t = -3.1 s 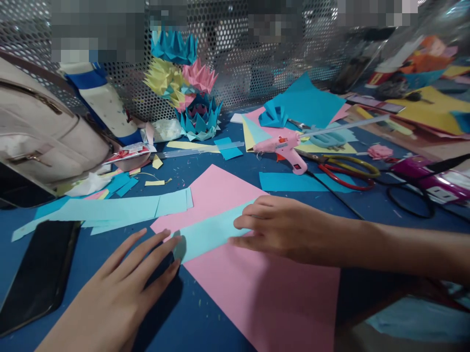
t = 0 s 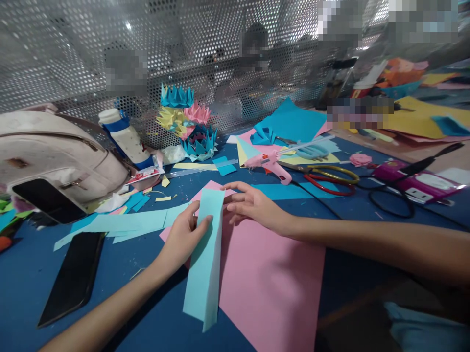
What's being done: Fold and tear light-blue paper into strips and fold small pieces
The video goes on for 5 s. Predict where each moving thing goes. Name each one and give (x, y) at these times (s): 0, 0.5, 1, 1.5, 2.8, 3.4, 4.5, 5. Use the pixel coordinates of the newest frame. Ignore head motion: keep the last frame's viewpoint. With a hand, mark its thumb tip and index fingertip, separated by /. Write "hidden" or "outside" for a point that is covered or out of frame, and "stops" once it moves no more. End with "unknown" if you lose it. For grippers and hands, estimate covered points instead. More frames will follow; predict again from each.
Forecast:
wide creased light-blue paper strip: (206, 254) (210, 264) (215, 272) (222, 276) (205, 222) (208, 206) (211, 186) (202, 190)
left hand: (215, 216)/(212, 203) (218, 223)/(217, 207) (222, 223)/(226, 215) (219, 214)/(223, 228) (203, 215)/(184, 229) (199, 214)/(173, 222) (182, 204)/(179, 198) (149, 175)/(150, 180)
right hand: (225, 206)/(222, 191) (226, 202)/(226, 196) (227, 207)/(229, 203) (228, 211)/(229, 205) (233, 190)/(236, 192) (236, 181)/(243, 185) (251, 164)/(241, 179) (234, 192)/(233, 185)

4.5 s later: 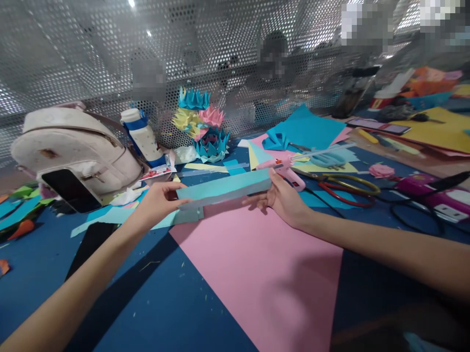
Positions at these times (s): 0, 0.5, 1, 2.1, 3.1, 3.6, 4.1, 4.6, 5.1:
wide creased light-blue paper strip: (224, 188) (215, 190) (217, 186) (211, 184) (237, 247) (227, 273) (215, 280) (210, 272) (211, 246)
narrow light-blue paper strip: hidden (209, 167) (164, 174) hidden (178, 197) stops
left hand: (195, 203)/(192, 197) (167, 172)/(166, 177) (146, 170)/(147, 159) (190, 188)/(183, 160) (223, 263)/(229, 215) (246, 228)/(239, 242) (242, 232)/(233, 245) (225, 231)/(220, 240) (227, 215)/(229, 214)
right hand: (265, 168)/(254, 182) (247, 195)/(245, 188) (251, 188)/(247, 179) (257, 182)/(251, 182) (260, 208)/(257, 209) (249, 214)/(246, 217) (237, 223)/(236, 226) (244, 177)/(246, 183) (235, 217)/(246, 213)

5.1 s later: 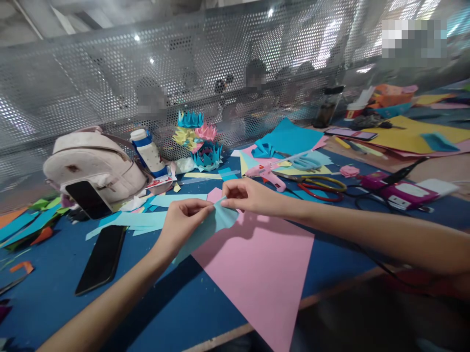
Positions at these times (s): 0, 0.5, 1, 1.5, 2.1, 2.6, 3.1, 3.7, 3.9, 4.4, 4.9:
wide creased light-blue paper strip: (203, 230) (205, 223) (213, 218) (214, 217) (228, 220) (211, 208) (196, 217) (204, 202) (202, 200) (198, 199) (192, 209)
left hand: (215, 207)/(217, 207) (216, 199)/(212, 205) (192, 223)/(188, 231) (172, 231)/(169, 238) (161, 207)/(172, 203) (210, 198)/(212, 213) (199, 200)/(205, 210) (192, 202)/(195, 211) (189, 201)/(193, 208) (193, 195)/(198, 199) (194, 193)/(192, 197)
right hand: (219, 206)/(228, 204) (221, 195)/(229, 197) (236, 183)/(247, 185) (241, 184)/(253, 188) (248, 189)/(260, 193) (220, 181)/(216, 176) (205, 196)/(203, 198) (217, 185)/(215, 187) (225, 174)/(223, 177) (211, 183)/(210, 184) (201, 188)/(207, 188)

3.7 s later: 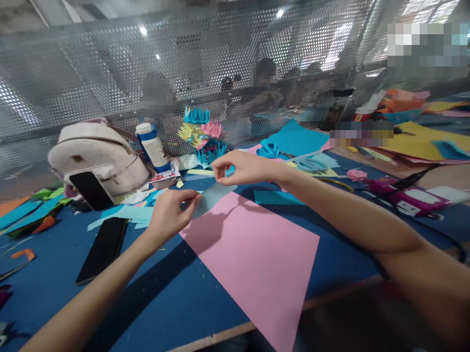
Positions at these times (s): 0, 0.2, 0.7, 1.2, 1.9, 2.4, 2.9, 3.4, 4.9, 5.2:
wide creased light-blue paper strip: (209, 198) (207, 196) (204, 194) (197, 204) (210, 173) (217, 144) (185, 181) (196, 226) (198, 206) (200, 197)
left hand: (198, 198)/(199, 207) (194, 196)/(197, 203) (199, 190)/(203, 195) (200, 188)/(197, 192) (186, 179)/(184, 184) (173, 173)/(171, 177) (196, 179)/(206, 190) (214, 207)/(210, 224) (201, 193)/(204, 200) (194, 188)/(196, 196)
right hand: (223, 181)/(221, 184) (231, 170)/(230, 174) (218, 178)/(216, 180) (207, 183)/(213, 184) (226, 143)/(236, 144) (242, 122)/(248, 127) (205, 199)/(197, 198) (207, 199)/(209, 202) (206, 188)/(205, 191) (209, 175)/(203, 176)

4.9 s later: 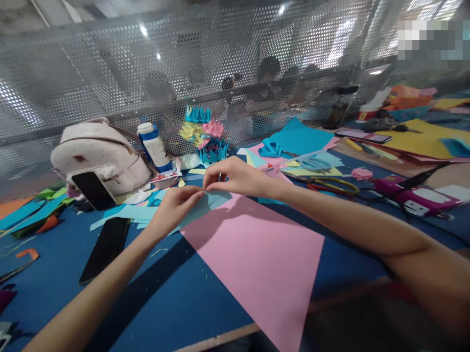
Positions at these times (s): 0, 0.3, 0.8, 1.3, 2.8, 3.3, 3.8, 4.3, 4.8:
wide creased light-blue paper strip: (201, 206) (203, 197) (210, 162) (206, 182) (233, 260) (246, 264) (242, 260) (240, 257) (239, 257)
left hand: (204, 193)/(207, 200) (197, 188)/(199, 196) (168, 171)/(170, 178) (189, 177)/(201, 186) (221, 215)/(215, 198) (221, 220)/(218, 225) (219, 223)/(219, 229) (218, 216)/(216, 222) (220, 217)/(214, 222)
right hand: (209, 188)/(207, 190) (212, 175)/(206, 175) (233, 140)/(228, 139) (216, 174)/(209, 178) (220, 209)/(220, 212) (223, 219)/(229, 225) (223, 221)/(226, 228) (221, 216)/(224, 220) (220, 213)/(228, 216)

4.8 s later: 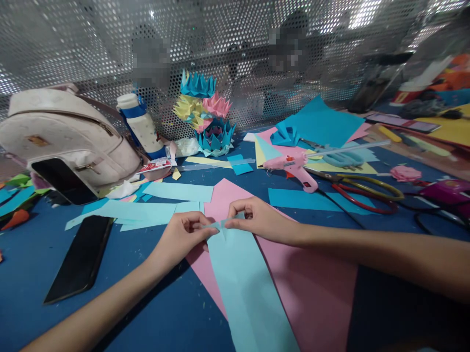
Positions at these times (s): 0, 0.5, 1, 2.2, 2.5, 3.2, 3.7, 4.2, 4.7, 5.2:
wide creased light-blue paper strip: (248, 291) (241, 284) (244, 274) (243, 267) (234, 249) (224, 232) (227, 240) (229, 237) (230, 234) (229, 225)
left hand: (223, 229)/(214, 234) (221, 229)/(211, 235) (218, 224)/(214, 225) (221, 230)/(216, 228) (223, 233)/(219, 229) (221, 229)/(219, 223) (218, 224)/(218, 218) (222, 228)/(214, 229) (227, 233)/(224, 225) (226, 233)/(221, 224)
right hand: (223, 225)/(234, 227) (222, 219)/(238, 224) (223, 219)/(224, 218) (222, 225)/(223, 220) (223, 222)/(217, 215) (224, 218)/(219, 213) (222, 229)/(219, 225) (223, 220)/(219, 221) (222, 215)/(217, 214) (221, 219)/(222, 215)

